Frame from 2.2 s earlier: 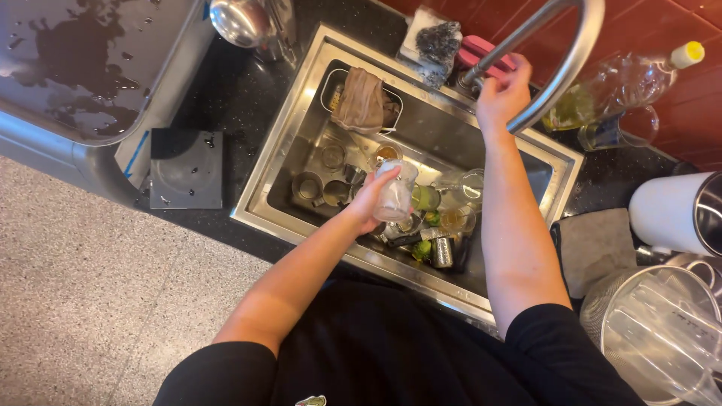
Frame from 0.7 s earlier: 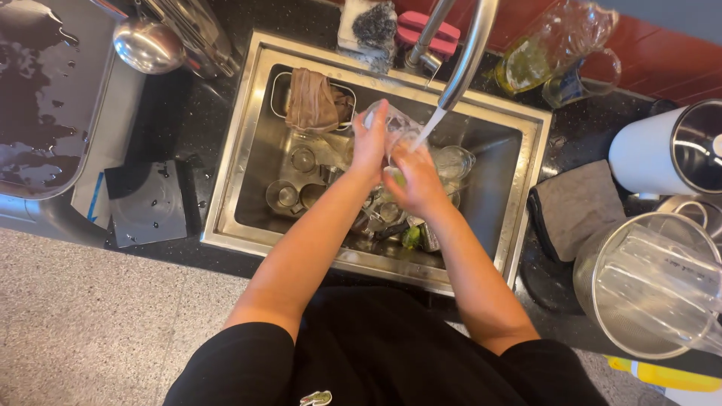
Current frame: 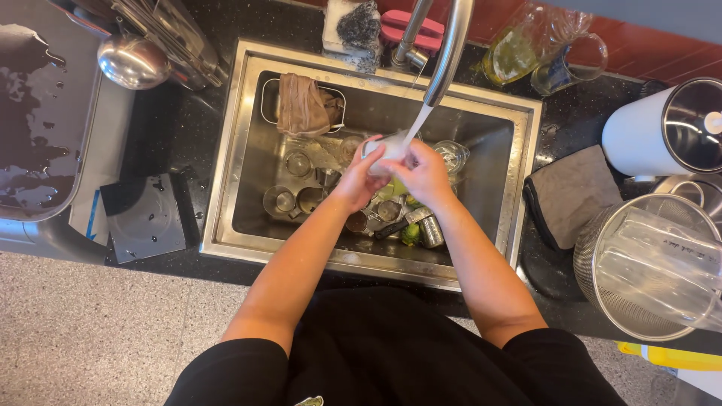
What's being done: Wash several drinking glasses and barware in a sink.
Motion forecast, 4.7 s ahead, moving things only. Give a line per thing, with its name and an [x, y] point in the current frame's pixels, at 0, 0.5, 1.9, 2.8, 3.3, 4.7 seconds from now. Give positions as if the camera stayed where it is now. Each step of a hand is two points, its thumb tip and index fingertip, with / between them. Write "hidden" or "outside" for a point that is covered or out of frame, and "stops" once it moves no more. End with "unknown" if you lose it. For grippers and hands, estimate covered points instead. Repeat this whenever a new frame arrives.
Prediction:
clear drinking glass: [389, 153] [391, 152] [396, 151] [392, 149] [400, 154] [403, 135]
left hand: [372, 145]/[386, 146] [374, 144]/[383, 142] [377, 144]/[393, 154] [380, 146]/[382, 132] [378, 139]/[399, 155] [397, 147]/[384, 121]
right hand: [382, 172]/[390, 160] [390, 164]/[392, 151] [387, 175]/[386, 163] [387, 171]/[388, 159] [392, 180]/[390, 164] [409, 147]/[410, 145]

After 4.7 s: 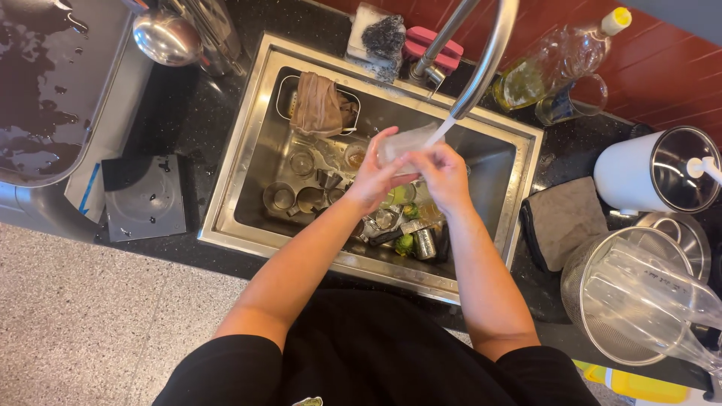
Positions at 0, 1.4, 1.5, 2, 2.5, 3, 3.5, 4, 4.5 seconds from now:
clear drinking glass: [410, 147] [412, 155] [417, 152] [419, 151] [413, 152] [416, 159] [348, 181] [71, 85] outside
left hand: [405, 157]/[391, 131] [414, 160]/[403, 136] [432, 171]/[407, 125] [399, 122]/[406, 130] [406, 154]/[397, 135] [409, 166]/[396, 142] [354, 207]/[365, 171] [108, 107]/[2, 63] outside
right hand: [413, 159]/[414, 157] [426, 148]/[423, 146] [443, 140]/[430, 134] [401, 184]/[397, 161] [413, 169]/[409, 150] [415, 170]/[430, 178] [410, 199]/[412, 201] [390, 215]/[389, 217] [383, 220]/[383, 218]

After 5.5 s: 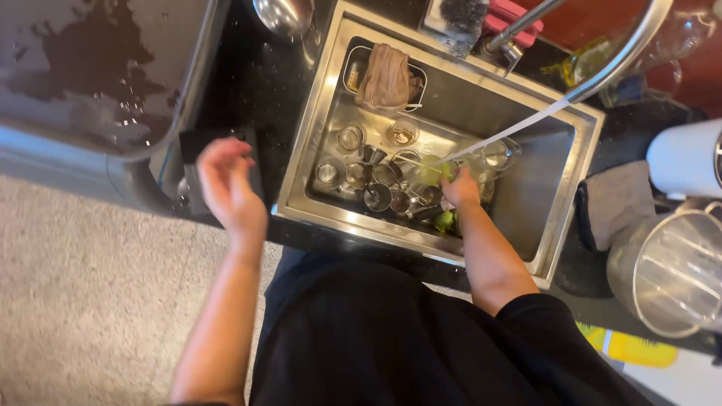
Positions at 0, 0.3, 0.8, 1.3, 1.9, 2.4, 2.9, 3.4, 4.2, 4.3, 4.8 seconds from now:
clear glass with green residue: [435, 171] [435, 181] [438, 170] [439, 167] [439, 164] [449, 150] [461, 147] [462, 153] [462, 143] [460, 138] [458, 146]
left hand: [240, 157]/[232, 145] [309, 223]/[307, 220] [409, 219]/[393, 197] [435, 192]/[423, 159] [449, 184]/[425, 158] [429, 131]/[441, 152] [465, 159]/[451, 122] [445, 152]/[441, 137] [448, 137]/[445, 125] [449, 139]/[451, 125] [447, 141]/[444, 121]
right hand: [443, 179]/[457, 169] [442, 181]/[454, 170] [448, 174]/[445, 173] [447, 170]/[435, 181] [451, 173]/[445, 166] [456, 180]/[456, 167] [482, 152]/[474, 143] [466, 162]/[468, 149] [467, 159]/[469, 141] [464, 159]/[464, 147] [455, 172]/[460, 166]

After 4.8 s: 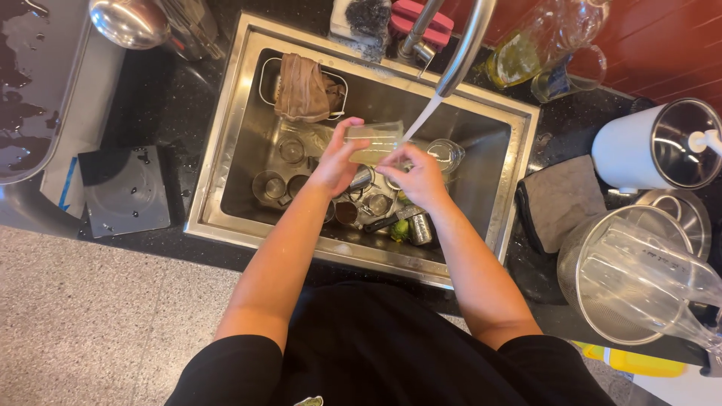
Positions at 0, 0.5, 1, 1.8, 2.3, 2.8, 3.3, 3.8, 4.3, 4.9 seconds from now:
clear glass with green residue: [375, 142] [388, 140] [380, 133] [341, 179] [318, 175] [325, 181] [325, 179] [324, 174] [320, 144] [338, 161]
dark mesh scouring cloth: [369, 21] [369, 21] [369, 21] [369, 21] [355, 17] [360, 15] outside outside [325, 146] [343, 174]
chrome faucet handle: [423, 54] [423, 54] [423, 54] [427, 71] hidden hidden hidden hidden [407, 64] [407, 64]
left hand: [363, 138]/[361, 120] [373, 128]/[382, 139] [356, 120]/[373, 134] [353, 189]/[325, 157] [327, 178]/[297, 165] [331, 183]/[302, 171] [324, 175]/[302, 168] [304, 164]/[304, 167] [291, 137]/[308, 144] [337, 159]/[325, 140]
right hand: [378, 170]/[384, 163] [391, 151]/[395, 147] [392, 150]/[398, 146] [449, 61]/[451, 57] [360, 22]/[369, 7] [366, 27]/[384, 5] outside outside [343, 151]/[329, 130] [341, 186]/[337, 162]

